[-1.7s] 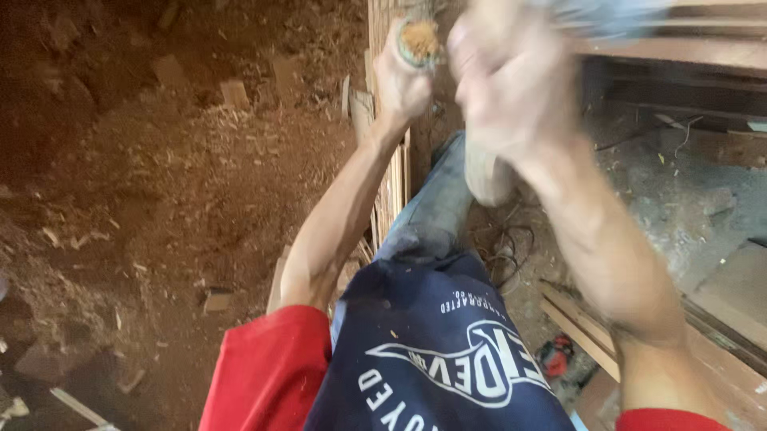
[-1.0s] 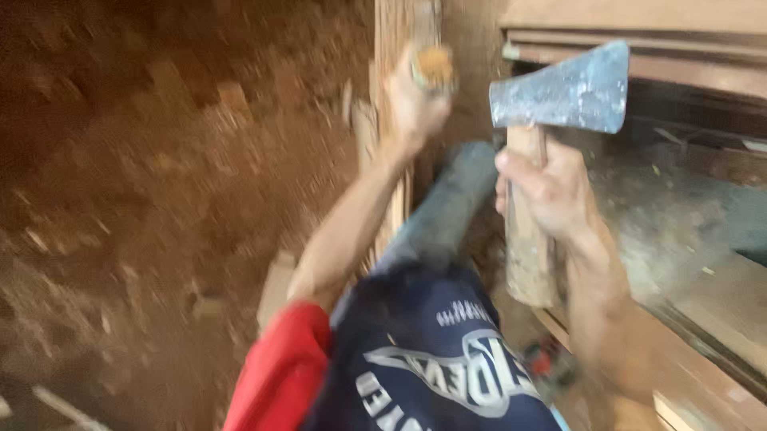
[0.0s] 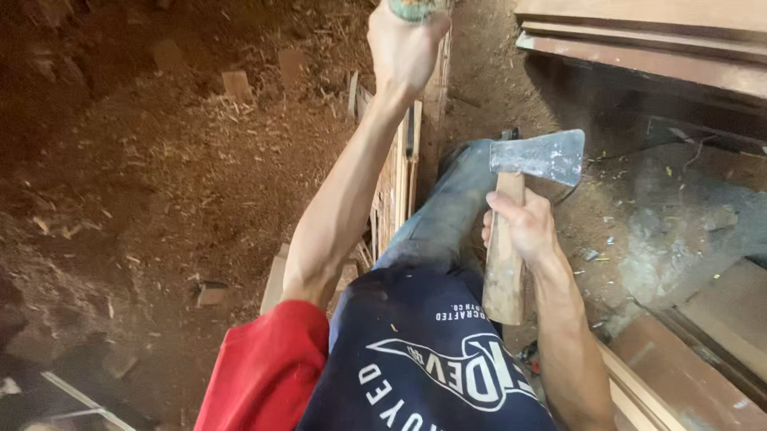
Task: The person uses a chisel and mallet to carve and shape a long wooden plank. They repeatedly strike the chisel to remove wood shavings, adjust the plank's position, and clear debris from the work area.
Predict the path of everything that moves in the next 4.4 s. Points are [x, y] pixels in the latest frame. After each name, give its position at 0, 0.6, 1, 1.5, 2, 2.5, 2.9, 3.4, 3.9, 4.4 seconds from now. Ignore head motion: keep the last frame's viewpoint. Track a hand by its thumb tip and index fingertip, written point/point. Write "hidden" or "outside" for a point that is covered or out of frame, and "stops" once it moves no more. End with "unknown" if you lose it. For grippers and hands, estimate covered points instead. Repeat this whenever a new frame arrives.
hatchet with wooden handle: [511, 204] [513, 191] [661, 151] [479, 112] [473, 129] [504, 176] [478, 185] [469, 184] [468, 181] [458, 185]
chisel with frayed wooden handle: [410, 18] [423, 48] [422, 75] [423, 59] [432, 81] [467, 121] [499, 128] stops
left hand: [437, 21]/[439, 23] [445, 48]/[425, 29] [440, 57]/[430, 41] [435, 59]/[419, 26] [439, 88]/[430, 65] [458, 74]/[453, 59] [439, 123]/[409, 89] [416, 157]/[410, 142] [412, 152]/[409, 142] [416, 151]/[414, 148]
right hand: [492, 195]/[491, 199] [489, 187]/[491, 190] [640, 156]/[628, 131] [450, 124]/[461, 103] [449, 131]/[455, 111] [475, 164]/[477, 164] [454, 175]/[456, 180] [450, 171]/[450, 181] [448, 168]/[448, 175] [440, 170]/[438, 177]

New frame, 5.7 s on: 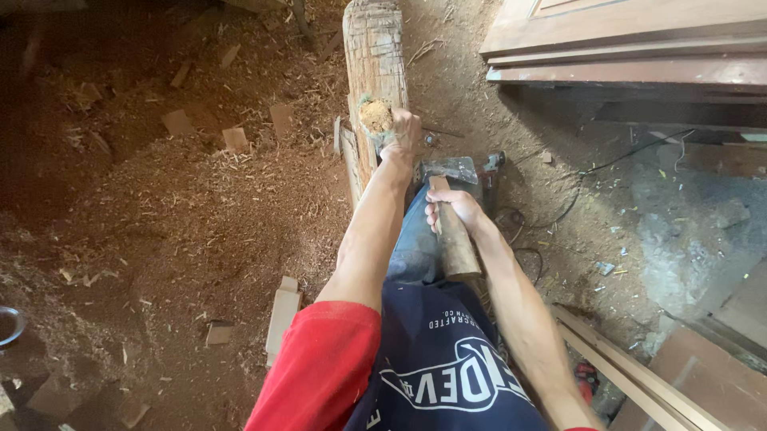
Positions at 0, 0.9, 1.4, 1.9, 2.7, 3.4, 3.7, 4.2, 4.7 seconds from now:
hatchet with wooden handle: [447, 211] [445, 209] [486, 126] [476, 160] [483, 237] [559, 113] [443, 113] [446, 138] [485, 152]
chisel with frayed wooden handle: [376, 123] [376, 123] [369, 124] [353, 131] [385, 55] [380, 65] [375, 72] [366, 72] [368, 78]
left hand: [407, 126]/[401, 128] [382, 139]/[338, 100] [410, 118]/[393, 80] [414, 115]/[405, 107] [414, 77]/[402, 60] [421, 84]/[406, 71] [422, 95]/[410, 74] [414, 91]/[398, 72] [412, 89]/[396, 66]
right hand: [431, 193]/[431, 201] [427, 194]/[426, 200] [440, 146]/[458, 143] [453, 171]/[459, 163] [464, 231]/[466, 230] [507, 127]/[515, 114] [416, 123]/[433, 77] [421, 146]/[438, 122] [461, 155]/[470, 150]

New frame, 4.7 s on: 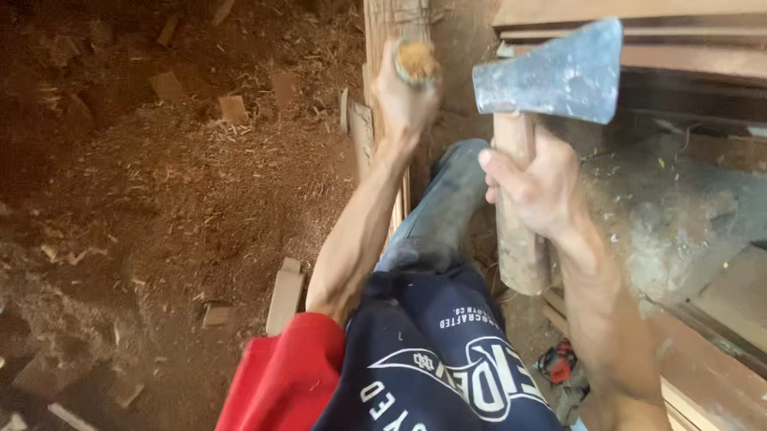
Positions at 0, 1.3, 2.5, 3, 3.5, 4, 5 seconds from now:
hatchet with wooden handle: [518, 144] [552, 130] [507, 60] [462, 67] [510, 115] [543, 46] [502, 131]
chisel with frayed wooden handle: [415, 66] [422, 61] [419, 46] [410, 41] [400, 35] [401, 48] [411, 62]
left hand: [434, 68]/[420, 41] [441, 60]/[426, 33] [431, 47]/[418, 18] [436, 43]/[419, 24] [411, 35]/[405, 20] [415, 47]/[398, 19] [424, 73]/[410, 49]
right hand: [492, 147]/[499, 141] [508, 148]/[525, 118] [462, 54]/[476, 36] [445, 77]/[458, 85] [477, 120]/[486, 118] [479, 53]/[493, 40] [471, 141]/[477, 140]

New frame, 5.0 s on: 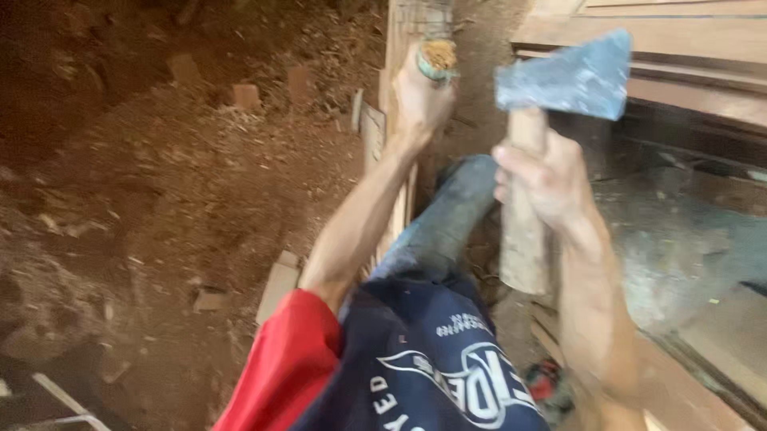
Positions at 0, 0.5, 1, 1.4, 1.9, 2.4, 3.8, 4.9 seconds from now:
hatchet with wooden handle: [530, 144] [484, 227] [510, 185] [470, 141] [539, 242] [523, 247] [504, 228] [492, 208]
chisel with frayed wooden handle: [435, 62] [441, 5] [430, 51] [418, 104] [423, 114] [418, 85] [402, 76] [415, 148]
left hand: [448, 74]/[435, 49] [451, 16]/outside [448, 58]/[432, 26] [435, 93]/[425, 70] [484, 16]/[471, 41] [444, 85]/[426, 62] [436, 73]/[415, 49] [425, 109]/[416, 91]
right hand: [497, 153]/[502, 151] [467, 221]/[468, 222] [483, 188]/[487, 189] [454, 150]/[463, 138] [515, 238]/[517, 236] [498, 246]/[500, 242] [478, 228]/[483, 227] [466, 213]/[471, 212]

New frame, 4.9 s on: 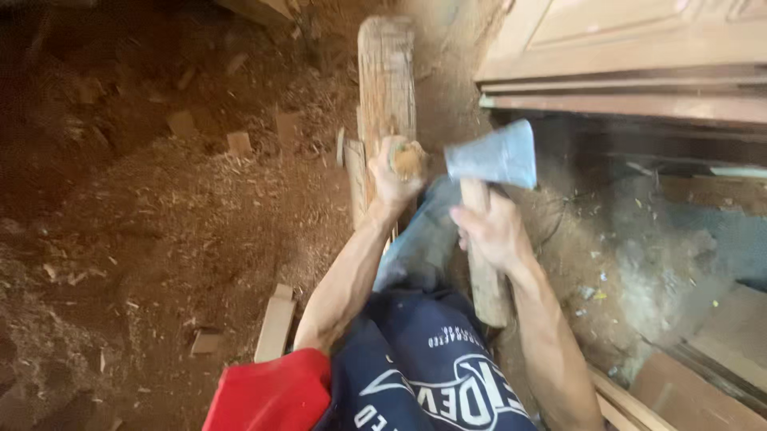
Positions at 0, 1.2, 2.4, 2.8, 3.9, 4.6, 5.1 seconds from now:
hatchet with wooden handle: [479, 206] [483, 234] [442, 141] [496, 203] [451, 166] [508, 272] [538, 225]
chisel with frayed wooden handle: [406, 162] [395, 117] [407, 138] [381, 119] [395, 114] [397, 130] [505, 266]
left hand: [412, 128]/[403, 112] [414, 113]/[400, 98] [420, 116]/[413, 103] [398, 108]/[395, 103] [401, 119]/[385, 99] [417, 108]/[411, 115] [473, 242]/[427, 206]
right hand: [456, 212]/[462, 213] [460, 236]/[463, 237] [421, 167]/[425, 158] [468, 206]/[474, 208] [423, 178]/[433, 182] [497, 263]/[489, 262] [543, 202]/[523, 209]

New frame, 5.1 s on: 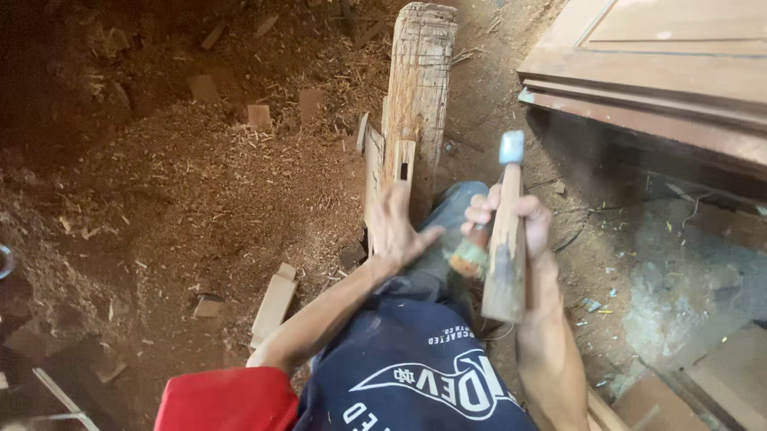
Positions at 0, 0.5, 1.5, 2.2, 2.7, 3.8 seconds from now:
hatchet with wooden handle: [508, 221] [536, 229] [289, 287] [254, 332] stops
chisel with frayed wooden handle: [471, 251] [518, 246] [338, 265] [242, 291] stops
long grooved wooden plank: [399, 192] [397, 231] [319, 423] [356, 393] [360, 422] outside
left hand: [443, 227]/[401, 183] [419, 219]/[402, 192] [301, 387]/[307, 392] [357, 382]/[364, 378] [375, 428]/[361, 414] outside
right hand: [517, 202]/[496, 205] [532, 203]/[519, 213] [266, 339]/[275, 330] [341, 359]/[330, 344] [368, 326]/[360, 310] outside/[297, 427]

